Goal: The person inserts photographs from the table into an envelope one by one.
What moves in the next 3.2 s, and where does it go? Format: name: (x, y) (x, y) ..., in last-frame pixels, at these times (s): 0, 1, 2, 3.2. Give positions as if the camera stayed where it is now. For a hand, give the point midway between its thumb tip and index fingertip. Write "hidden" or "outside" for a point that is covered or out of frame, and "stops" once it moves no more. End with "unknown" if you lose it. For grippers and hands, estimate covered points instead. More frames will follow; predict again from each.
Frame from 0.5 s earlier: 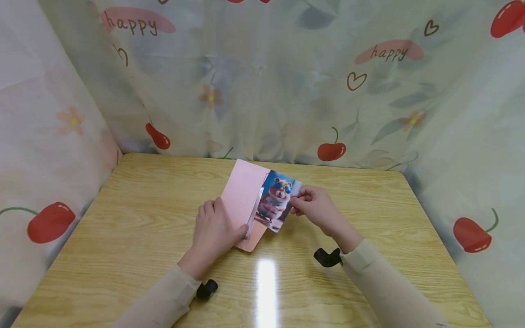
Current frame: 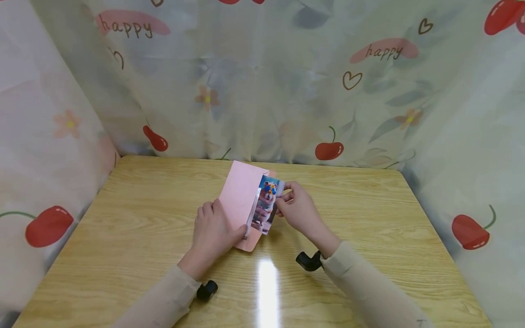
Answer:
pink envelope: (244, 202) (242, 200) (244, 200) (229, 204)
photograph of an animal in sunglasses: (266, 203) (261, 206) (254, 207) hidden
left hand: (233, 214) (232, 213) (234, 215) (218, 215)
right hand: (278, 193) (273, 191) (258, 201) (296, 194)

